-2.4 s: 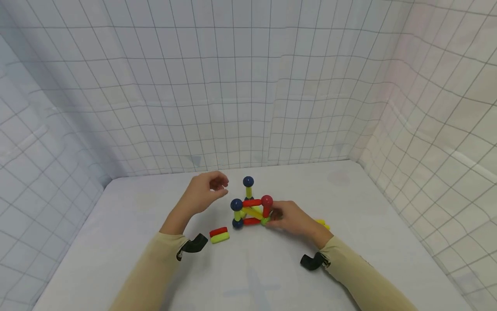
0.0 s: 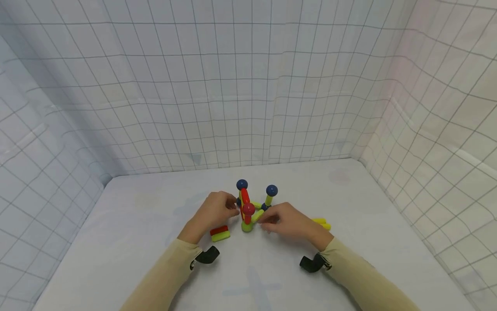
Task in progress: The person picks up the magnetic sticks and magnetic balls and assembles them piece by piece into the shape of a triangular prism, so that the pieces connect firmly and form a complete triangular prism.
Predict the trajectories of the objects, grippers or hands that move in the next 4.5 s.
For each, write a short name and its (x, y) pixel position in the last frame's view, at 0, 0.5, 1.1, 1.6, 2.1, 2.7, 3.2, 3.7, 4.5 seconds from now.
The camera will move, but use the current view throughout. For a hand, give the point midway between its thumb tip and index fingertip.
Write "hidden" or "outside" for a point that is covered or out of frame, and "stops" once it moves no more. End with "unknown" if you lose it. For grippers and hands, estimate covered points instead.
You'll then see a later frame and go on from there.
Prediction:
left hand: (232, 209) (240, 224) (238, 220) (238, 220) (236, 219) (237, 219) (236, 218) stops
right hand: (253, 225) (264, 208) (263, 210) (262, 210) (262, 210) (262, 210) (261, 210) (269, 205) (298, 220)

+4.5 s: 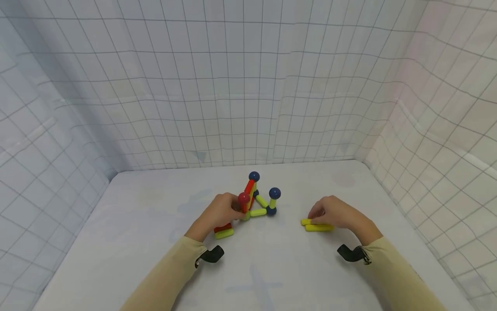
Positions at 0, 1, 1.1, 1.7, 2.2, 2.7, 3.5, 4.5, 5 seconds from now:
long yellow magnetic stick: (312, 222) (306, 212) (304, 204) (283, 177) (263, 181) (260, 197) (259, 204) stops
right hand: (301, 220) (295, 213) (294, 207) (274, 178) (254, 181) (250, 195) (249, 203) (248, 204) (256, 197)

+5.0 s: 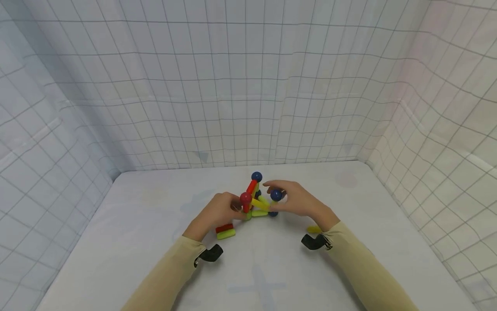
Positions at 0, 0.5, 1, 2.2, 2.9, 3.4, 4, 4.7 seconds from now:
short red magnetic stick: (224, 227) (224, 227) (226, 227) (223, 211) (247, 187) (261, 192) stops
left hand: (238, 212) (222, 218) (217, 227) (215, 213) (238, 189) (253, 192) stops
right hand: (258, 197) (267, 212) (265, 213) stops

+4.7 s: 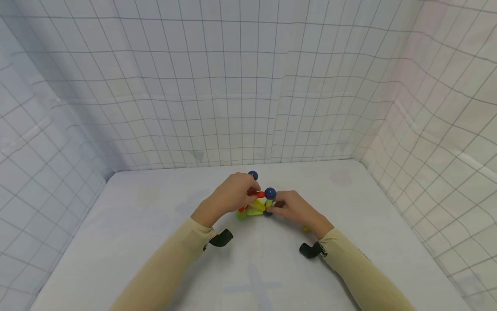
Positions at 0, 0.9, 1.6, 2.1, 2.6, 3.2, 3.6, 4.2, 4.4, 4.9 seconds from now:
long yellow magnetic stick: (257, 206) (255, 206) (253, 203) (249, 203) (246, 200) stops
short red magnetic stick: (258, 194) (255, 196) (253, 194) (250, 194) (248, 190) (248, 189) (247, 186) stops
left hand: (249, 194) (233, 211) (231, 204) (230, 201) (233, 202) (241, 220) (236, 214) (233, 210) stops
right hand: (259, 209) (260, 211) (258, 215) (254, 217) (250, 219) (265, 203) (264, 207) (262, 209) (266, 207) (295, 218)

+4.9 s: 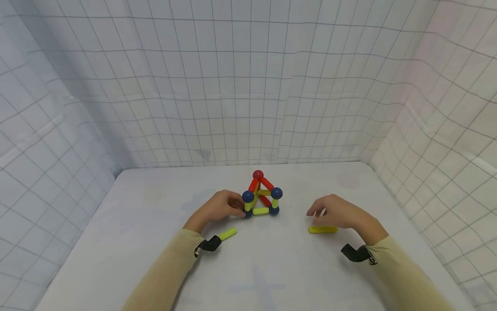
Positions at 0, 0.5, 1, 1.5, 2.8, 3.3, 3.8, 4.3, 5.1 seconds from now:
long yellow magnetic stick: (322, 230) (318, 230) (318, 230) (315, 228) (291, 183) (277, 177) (268, 181) (270, 180) (272, 173)
right hand: (302, 219) (307, 229) (308, 231) (306, 228) (279, 183) (267, 178) (257, 180) (259, 176) (262, 171)

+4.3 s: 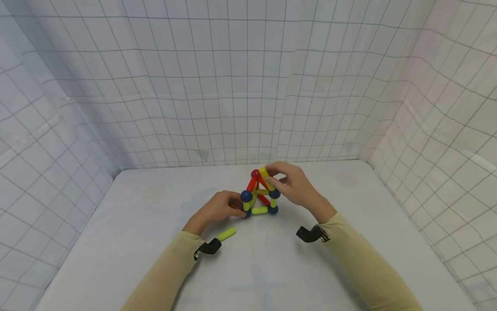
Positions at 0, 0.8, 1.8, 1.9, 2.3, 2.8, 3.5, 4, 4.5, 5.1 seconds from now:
long yellow magnetic stick: (267, 179) (269, 172) (261, 194) (261, 195) (261, 199) (261, 202) stops
left hand: (238, 210) (238, 210) (239, 210) (239, 210) (239, 209) (239, 209) (239, 209) (240, 211) (231, 216) (219, 235)
right hand: (257, 176) (260, 171) (252, 192) (252, 193) (252, 198) (252, 199) (251, 200) (254, 196) (271, 184) (273, 199)

